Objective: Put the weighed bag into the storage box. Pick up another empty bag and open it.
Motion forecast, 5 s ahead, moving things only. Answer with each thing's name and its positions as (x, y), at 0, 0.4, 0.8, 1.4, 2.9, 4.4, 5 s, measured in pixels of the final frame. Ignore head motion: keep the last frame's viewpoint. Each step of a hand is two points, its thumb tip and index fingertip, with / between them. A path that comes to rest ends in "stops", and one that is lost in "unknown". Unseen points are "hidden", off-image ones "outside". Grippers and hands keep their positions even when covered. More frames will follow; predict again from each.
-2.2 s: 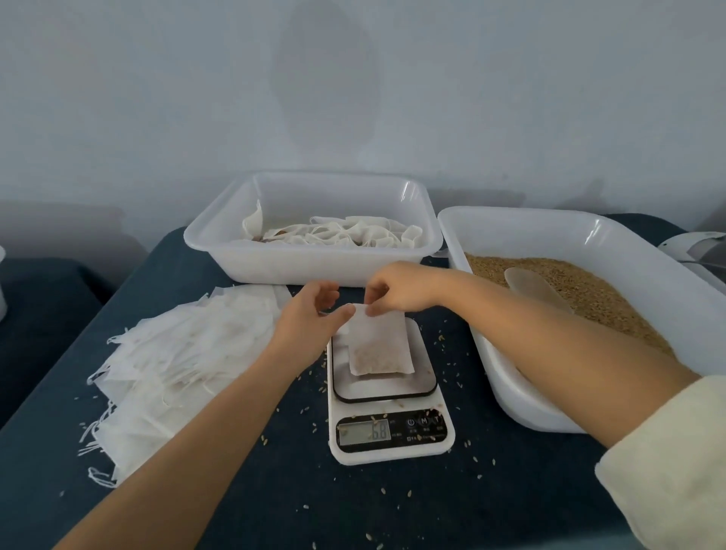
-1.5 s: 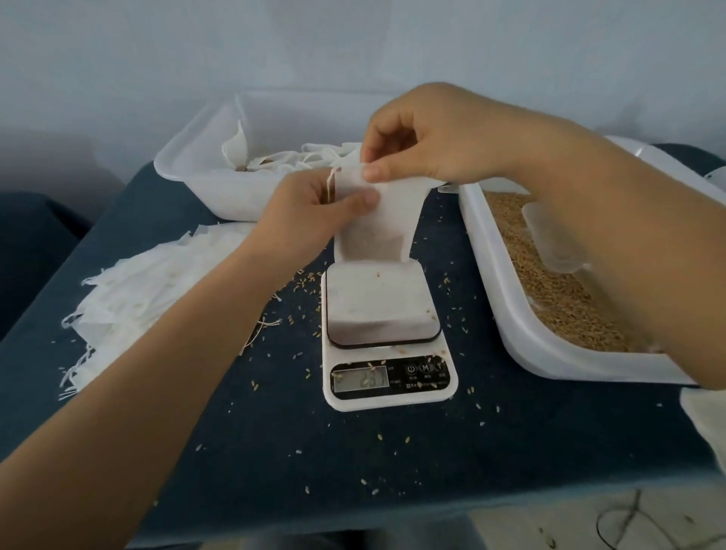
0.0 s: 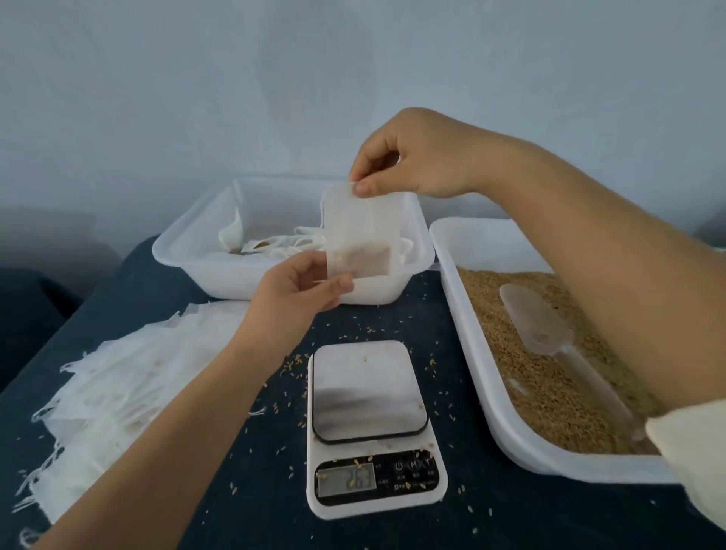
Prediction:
small white drawstring bag: (362, 231) (360, 180) (371, 226) (374, 228) hidden hidden hidden
small white drawstring bag: hidden hidden hidden hidden (174, 381) (322, 365) (323, 390)
left hand: (352, 275)/(352, 261) (320, 278)/(321, 268) (292, 290)/(295, 284) (288, 307)/(294, 300) (169, 381)/(159, 372) (339, 350)/(301, 377) (319, 352)/(309, 384)
right hand: (356, 191)/(349, 192) (365, 146)/(358, 146) (384, 212)/(378, 219) (389, 203)/(374, 207) (178, 383)/(183, 370) (320, 338)/(310, 324) (340, 351)/(331, 380)

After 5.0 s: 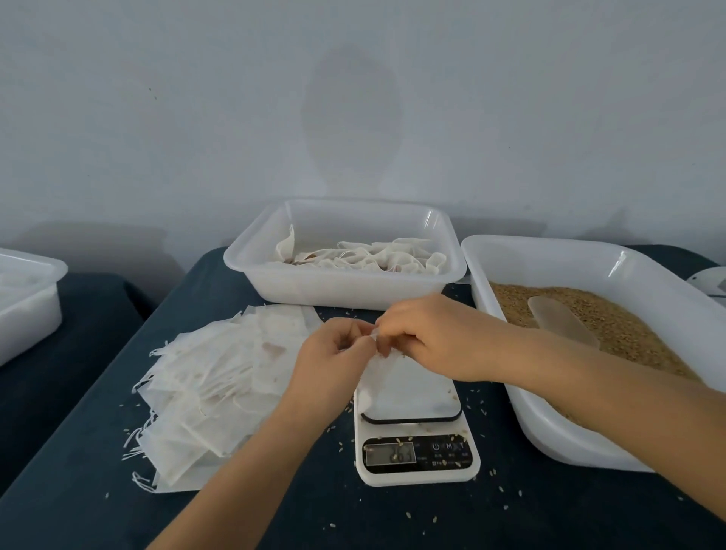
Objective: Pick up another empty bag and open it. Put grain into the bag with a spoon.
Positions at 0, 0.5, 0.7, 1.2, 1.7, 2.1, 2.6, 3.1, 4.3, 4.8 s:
small white drawstring bag: (375, 370) (388, 363) (395, 363) (416, 360) (441, 365) (445, 359) (450, 363) (451, 354) (441, 351) (432, 366)
clear plastic scoop: (576, 335) (576, 335) (576, 335) (576, 335) (588, 350) (615, 327) outside (628, 392) (521, 308) (516, 327)
left hand: (371, 340)/(365, 362) (435, 393)/(388, 314) (436, 381)/(410, 323) (444, 362)/(428, 334) (464, 354)/(451, 327) (453, 355)/(443, 324) (455, 363)/(450, 335) (455, 355)/(449, 326) (444, 337)/(430, 328) (442, 353)/(429, 332)
right hand: (389, 338)/(382, 362) (400, 358)/(385, 359) (412, 358)/(384, 351) (456, 315)/(442, 315) (577, 369)/(610, 374) (636, 348)/(641, 345) outside (659, 407)/(625, 388) (558, 324)/(530, 303) (556, 336)/(525, 326)

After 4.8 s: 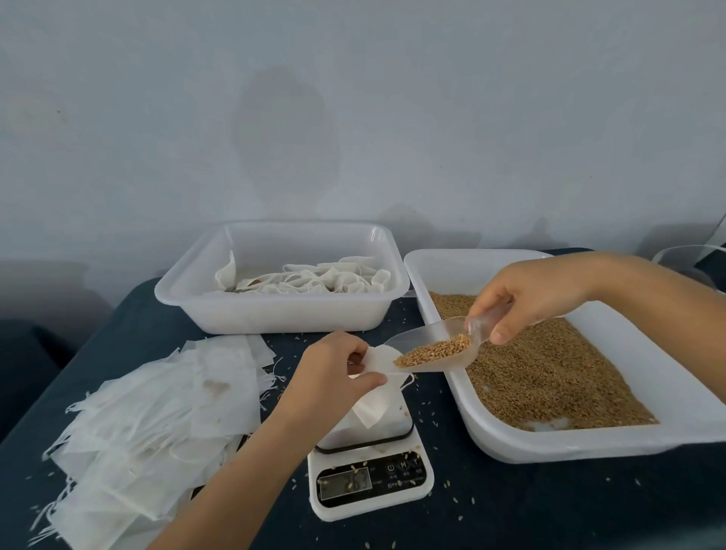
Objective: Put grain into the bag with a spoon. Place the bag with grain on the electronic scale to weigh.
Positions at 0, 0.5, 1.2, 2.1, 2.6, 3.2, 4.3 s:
small white drawstring bag: (380, 387) (383, 392) (382, 390) (385, 390) (389, 386) (386, 384) (362, 352)
clear plastic scoop: (453, 341) (453, 337) (454, 332) (454, 330) (449, 326) (487, 310) hidden
left hand: (389, 372)/(375, 353) (403, 386)/(388, 360) (376, 353)/(383, 353) (380, 355)/(388, 355) (379, 354)/(388, 355) (373, 353)/(381, 354) (337, 319)/(341, 326)
right hand: (490, 346)/(463, 338) (494, 336)/(466, 329) (490, 326)/(467, 316) (488, 316)/(464, 304) (486, 306)/(468, 296) (528, 311)/(506, 297) (362, 364)/(367, 340)

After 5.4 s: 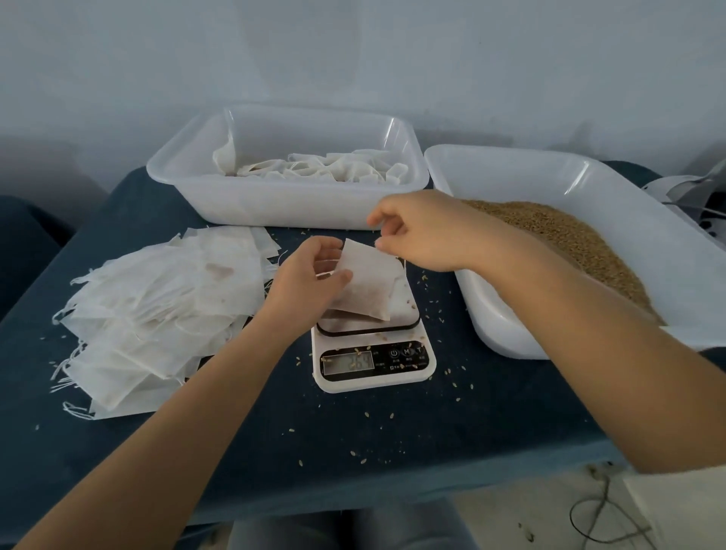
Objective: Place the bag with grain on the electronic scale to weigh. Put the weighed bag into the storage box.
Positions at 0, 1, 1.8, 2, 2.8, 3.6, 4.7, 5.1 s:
small white drawstring bag: (365, 281) (363, 284) (363, 284) (363, 284) (365, 257) (364, 201) (355, 123) (338, 99)
left hand: (348, 268)/(344, 241) (340, 267)/(348, 253) (338, 268)/(340, 251) (340, 260)/(337, 240) (357, 232)/(356, 227) (350, 198)/(353, 186) (330, 203)/(334, 195) (282, 218)/(286, 211)
right hand: (376, 236)/(364, 219) (411, 293)/(398, 275) (408, 288)/(402, 260) (395, 276)/(397, 246) (359, 245)/(354, 228) (360, 184)/(377, 189) (354, 105)/(367, 107) (355, 85)/(351, 85)

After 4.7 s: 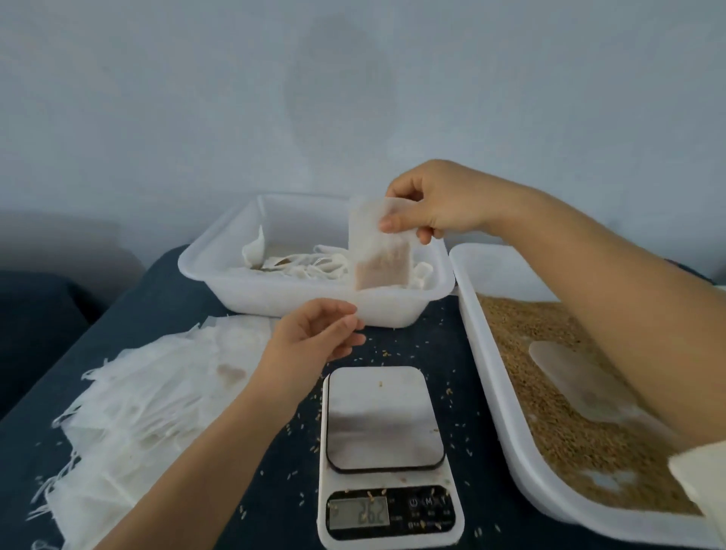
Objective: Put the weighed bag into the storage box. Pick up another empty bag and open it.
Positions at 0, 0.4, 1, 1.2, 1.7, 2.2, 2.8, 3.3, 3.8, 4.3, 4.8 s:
small white drawstring bag: (381, 243) (365, 205) (360, 255) stops
small white drawstring bag: hidden hidden hidden hidden hidden hidden hidden hidden (128, 337) (233, 338) (298, 348)
left hand: (350, 319)/(355, 311) (300, 327)/(305, 322) (303, 321)/(310, 317) (302, 321)/(309, 318) (314, 343)/(323, 340) (247, 407)/(258, 398) (193, 431)/(196, 390) (126, 406)/(138, 416) (124, 393)/(131, 380) (129, 366)/(112, 403) (273, 328)/(278, 320)
right hand: (381, 227)/(393, 228) (383, 192)/(379, 194) (376, 252)/(375, 256) (378, 251)/(369, 250) (372, 244)/(363, 245) (258, 365)/(256, 350) (182, 372)/(190, 360) (138, 383)/(134, 385) (140, 339)/(134, 336) (223, 313)/(224, 314) (292, 310)/(288, 314)

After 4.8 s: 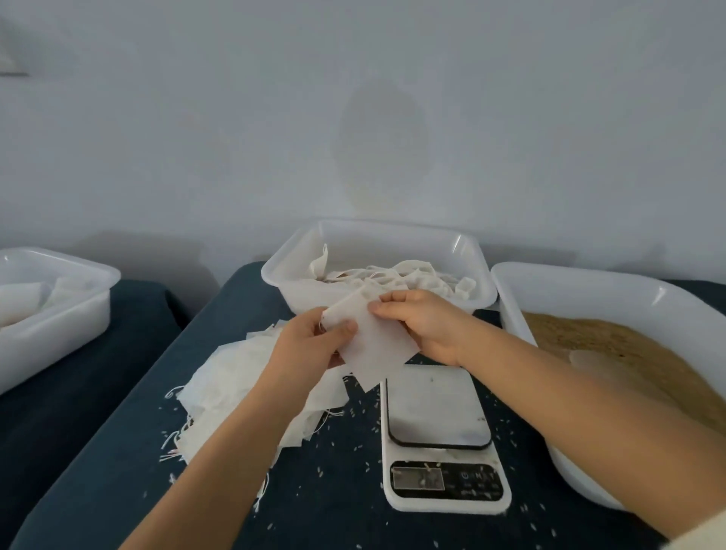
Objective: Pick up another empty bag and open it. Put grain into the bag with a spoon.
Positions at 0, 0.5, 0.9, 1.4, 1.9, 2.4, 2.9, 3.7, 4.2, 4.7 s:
small white drawstring bag: (370, 338) (412, 346) (423, 353) (414, 391) (427, 399) (455, 403) (476, 407) (486, 391) (490, 394) (477, 357)
clear plastic scoop: (618, 378) (618, 378) (618, 378) hidden hidden hidden hidden (649, 406) (630, 389) (657, 375)
left hand: (352, 321)/(354, 315) (403, 316)/(408, 325) (431, 339)/(416, 353) (436, 373)/(407, 375) (455, 400)/(431, 340) (460, 392)/(456, 361) (488, 399)/(487, 380) (483, 387)/(483, 381) (487, 385)/(488, 383) (474, 351)/(476, 349)
right hand: (366, 307)/(362, 310) (429, 339)/(421, 321) (431, 347)/(418, 332) (438, 367)/(420, 359) (445, 388)/(446, 387) (469, 381)/(456, 392) (485, 384)/(469, 391) (634, 406)/(634, 393) (644, 399)/(659, 407) (700, 380)/(702, 372)

